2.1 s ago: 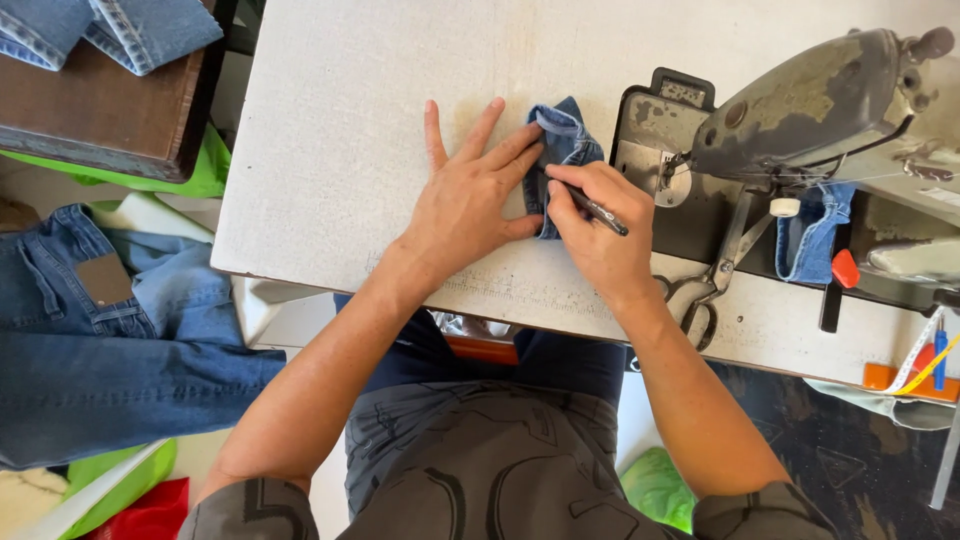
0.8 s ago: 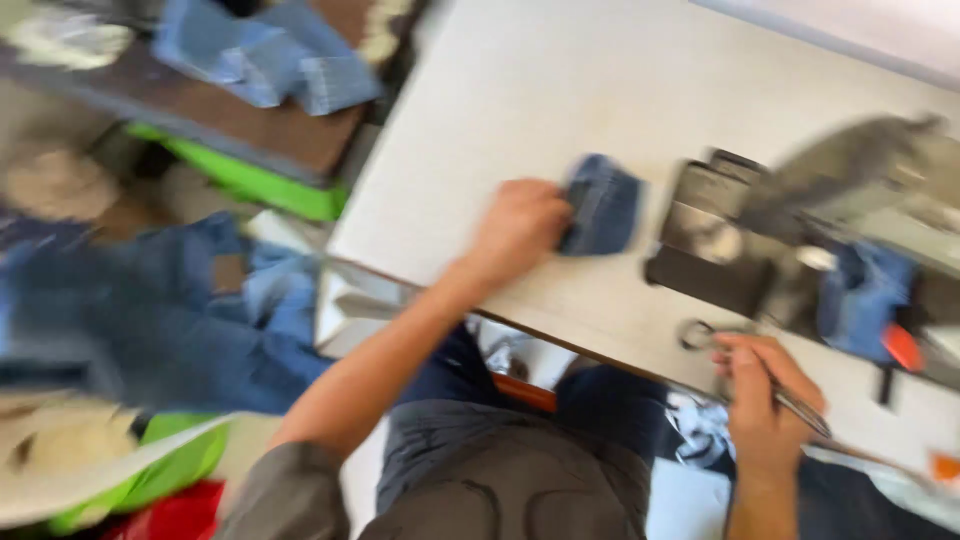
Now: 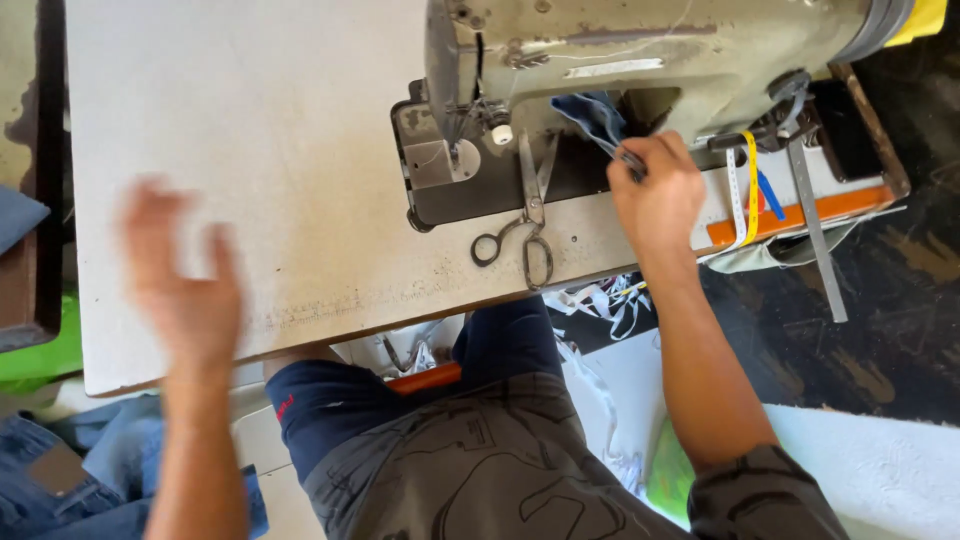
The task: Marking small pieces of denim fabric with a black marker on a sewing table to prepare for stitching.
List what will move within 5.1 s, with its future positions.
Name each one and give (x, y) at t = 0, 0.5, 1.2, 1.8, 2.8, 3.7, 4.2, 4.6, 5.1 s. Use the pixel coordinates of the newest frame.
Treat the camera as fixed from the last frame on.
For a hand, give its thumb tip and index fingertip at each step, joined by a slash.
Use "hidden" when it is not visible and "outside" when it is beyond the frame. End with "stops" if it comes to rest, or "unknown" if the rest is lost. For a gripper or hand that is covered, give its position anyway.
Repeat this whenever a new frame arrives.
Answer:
small blue denim hem piece: (594, 120) (441, 252) (349, 214) (350, 209) (346, 208) (352, 211) (356, 212) (353, 213) (347, 214)
black marker pen: (633, 164) (505, 285) (362, 274) (356, 248) (345, 224) (347, 249) (352, 282) (370, 246) (362, 251)
left hand: (219, 230)/(194, 195) (410, 229)/(417, 205) (345, 253)/(315, 231) (345, 255)/(314, 215) (349, 256)/(311, 207) (360, 271)/(313, 206) (362, 274)/(312, 206) (369, 274)/(312, 204) (364, 266)/(308, 203)
right hand: (621, 155)/(625, 150) (479, 249)/(471, 248) (373, 223)/(314, 279) (330, 245)/(323, 235) (314, 221)/(298, 222) (316, 248)/(305, 247) (316, 276)/(314, 272) (337, 242)/(325, 240) (334, 249)/(322, 245)

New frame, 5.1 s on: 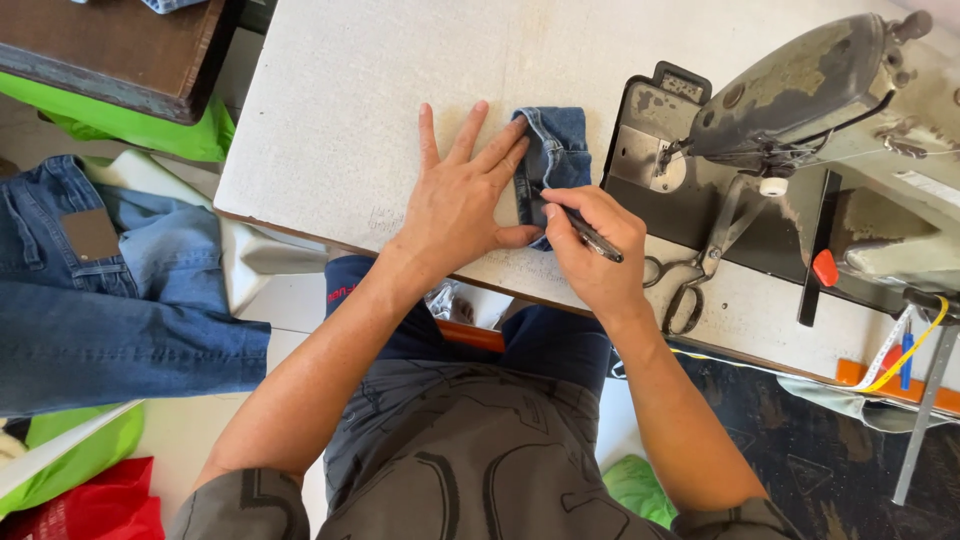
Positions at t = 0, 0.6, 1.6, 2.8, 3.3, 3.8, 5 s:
small blue denim hem piece: (550, 166) (552, 166) (578, 168) (562, 158) (559, 168) (564, 201) (548, 179)
black marker pen: (582, 226) (585, 237) (585, 282) (586, 222) (626, 186) (603, 256) (570, 242)
left hand: (543, 230)/(527, 137) (544, 234)/(527, 135) (543, 203)/(538, 157) (545, 238)/(540, 148) (546, 234)/(540, 148) (548, 211)/(538, 150) (530, 244)/(532, 157)
right hand: (553, 207)/(544, 196) (558, 214)/(542, 209) (569, 239)/(559, 242) (554, 197)/(544, 202) (606, 167)/(581, 183) (591, 246)/(604, 256) (550, 221)/(536, 214)

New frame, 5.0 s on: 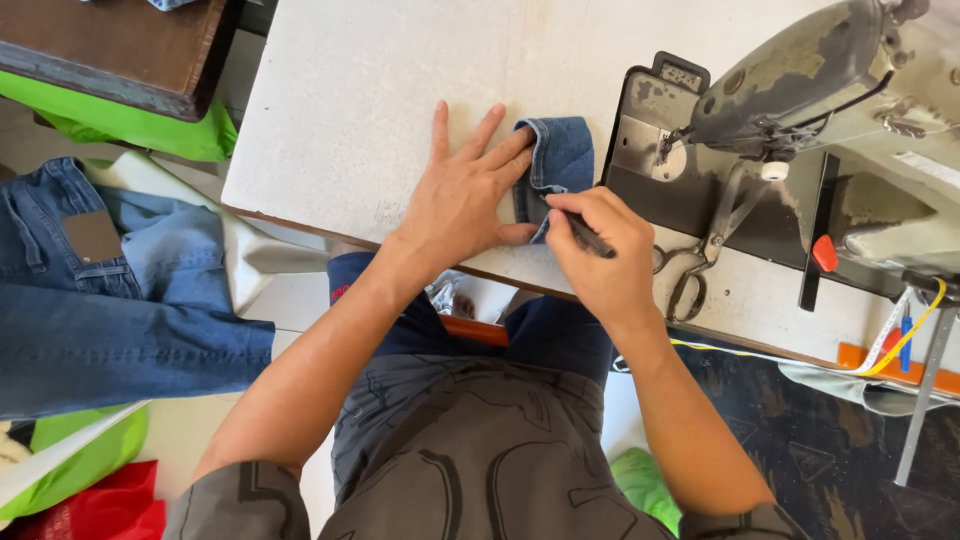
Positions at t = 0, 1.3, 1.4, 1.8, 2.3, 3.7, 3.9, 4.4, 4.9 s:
small blue denim hem piece: (554, 168) (554, 166) (548, 158) (563, 135) (571, 159) (571, 158) (567, 160) (570, 168) (572, 161)
black marker pen: (579, 228) (567, 190) (595, 194) (597, 191) (661, 242) (605, 229) (614, 189) (606, 245) (589, 237)
left hand: (536, 233)/(538, 147) (536, 229)/(539, 143) (543, 208)/(534, 125) (531, 183)/(522, 175) (548, 206)/(541, 136) (553, 214)/(547, 137) (545, 214)/(543, 159) (548, 196)/(543, 139) (552, 210)/(550, 134)
right hand: (559, 207)/(545, 200) (548, 187)/(563, 187) (587, 173)/(592, 190) (557, 183)/(588, 162) (654, 204)/(611, 217) (580, 217)/(564, 221) (581, 174)/(574, 162) (599, 212)/(593, 215) (567, 223)/(552, 202)

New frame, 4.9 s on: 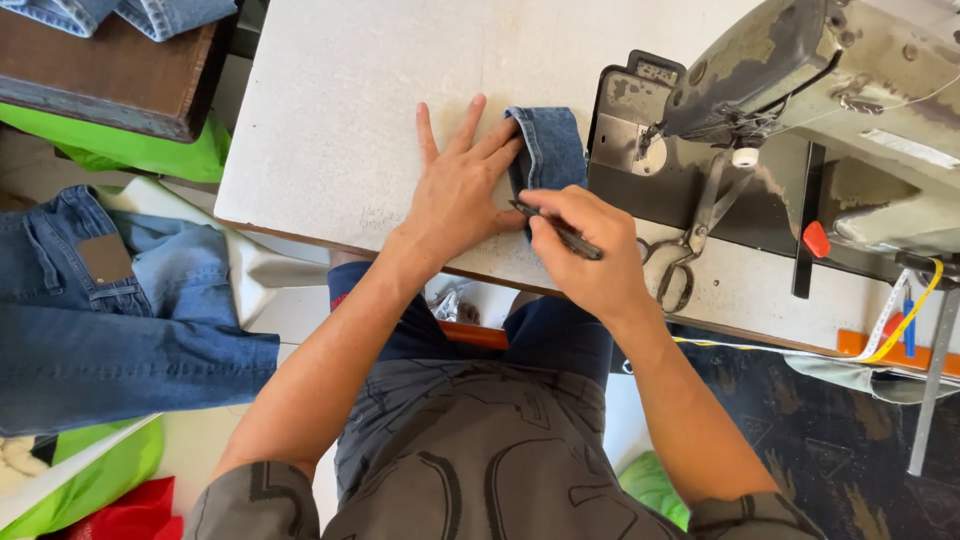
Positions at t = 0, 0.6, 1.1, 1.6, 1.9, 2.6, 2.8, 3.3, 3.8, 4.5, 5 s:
small blue denim hem piece: (547, 160) (547, 156) (549, 162) (539, 158) (556, 179) (560, 188) (558, 183) (553, 179) (555, 181) (555, 146) (546, 165)
black marker pen: (559, 231) (565, 196) (586, 220) (546, 157) (575, 222) (598, 249) (574, 245) (576, 233) (578, 251) (595, 196) (613, 233)
left hand: (532, 210)/(525, 136) (531, 214)/(523, 135) (532, 216)/(522, 133) (528, 212)/(523, 156) (541, 224)/(534, 155) (534, 239)/(533, 149) (538, 239)/(533, 150) (536, 236)/(532, 150) (536, 238)/(533, 151) (524, 184)/(526, 131) (537, 206)/(527, 136)
right hand: (537, 218)/(521, 199) (545, 181)/(535, 182) (560, 209)/(547, 219) (548, 163)/(555, 152) (565, 219)/(566, 208) (570, 219)/(562, 230) (555, 219)/(545, 220) (550, 206)/(542, 211) (548, 227)/(546, 242) (578, 186)/(583, 198) (648, 195)/(589, 192)

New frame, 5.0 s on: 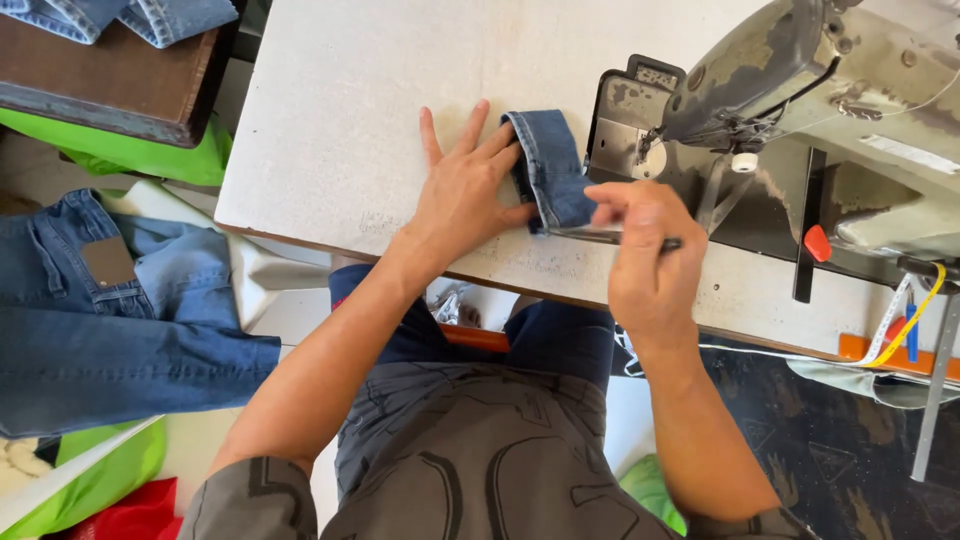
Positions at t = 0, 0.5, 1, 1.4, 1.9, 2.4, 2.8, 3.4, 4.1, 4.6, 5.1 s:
small blue denim hem piece: (546, 170) (546, 159) (545, 159) (545, 159) (550, 158) (560, 170) (554, 169) (552, 174) (539, 148) (565, 195) (568, 193)
black marker pen: (612, 239) (575, 195) (579, 200) (574, 195) (578, 223) (596, 249) (589, 239) (644, 251) (550, 173) (589, 272) (718, 260)
left hand: (537, 210)/(526, 141) (540, 211)/(527, 138) (539, 212)/(529, 133) (540, 211)/(527, 133) (534, 208)/(531, 172) (546, 233)/(537, 160) (542, 233)/(537, 160) (541, 236)/(537, 162) (540, 225)/(528, 173) (549, 245)/(534, 161) (547, 235)/(535, 172)
right hand: (646, 202)/(588, 198) (555, 176)/(546, 170) (555, 183)/(541, 184) (555, 181)/(540, 180) (556, 212)/(550, 199) (574, 231)/(565, 231) (570, 222)/(557, 218) (613, 215)/(592, 242) (519, 196)/(553, 163) (571, 253)/(573, 266) (706, 254)/(702, 237)

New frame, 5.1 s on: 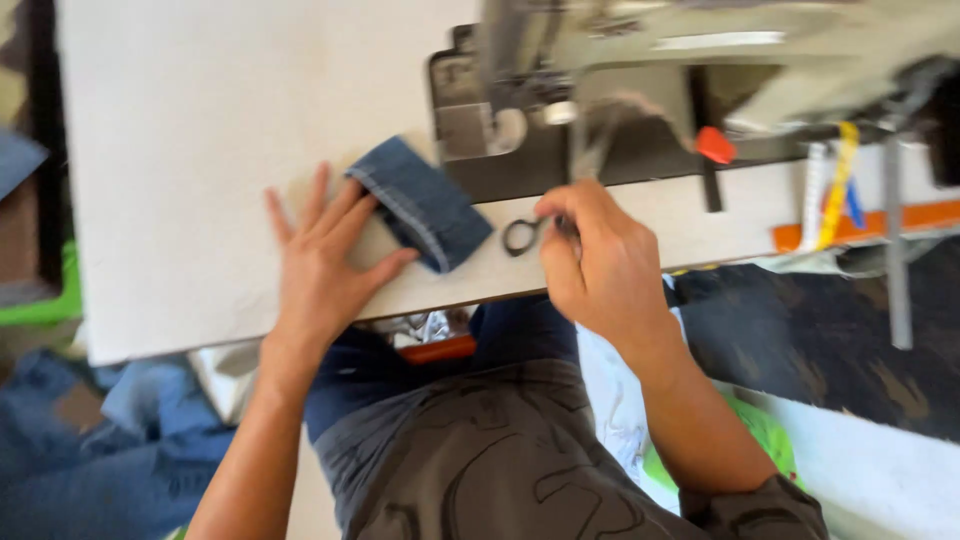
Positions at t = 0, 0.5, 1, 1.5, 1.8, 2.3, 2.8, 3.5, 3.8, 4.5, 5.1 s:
small blue denim hem piece: (420, 204) (407, 199) (389, 218) (418, 249) (414, 254) (419, 255) (402, 265) (368, 238) (393, 227) stops
black marker pen: (566, 226) (509, 227) (455, 228) (462, 240) (466, 248) (472, 249) (455, 254) (426, 202) (485, 234) (413, 264) (428, 279)
left hand: (414, 254)/(378, 197) (414, 236)/(372, 228) (394, 256)/(389, 274) (368, 261)/(386, 266) (372, 268)/(379, 266) (372, 275)/(387, 280) (370, 278)/(383, 291) (376, 257)/(365, 257) (398, 267)/(372, 235) (409, 272)/(368, 215) (421, 285)/(366, 213)
right hand: (552, 224)/(541, 209) (413, 237)/(437, 178) (418, 227)/(421, 208) (399, 261)/(422, 273) (395, 267)/(418, 281) (404, 267)/(434, 283) (381, 270)/(400, 271) (379, 240)/(421, 167) (525, 172)/(457, 213) (379, 254)/(366, 262) (393, 268)/(387, 284)

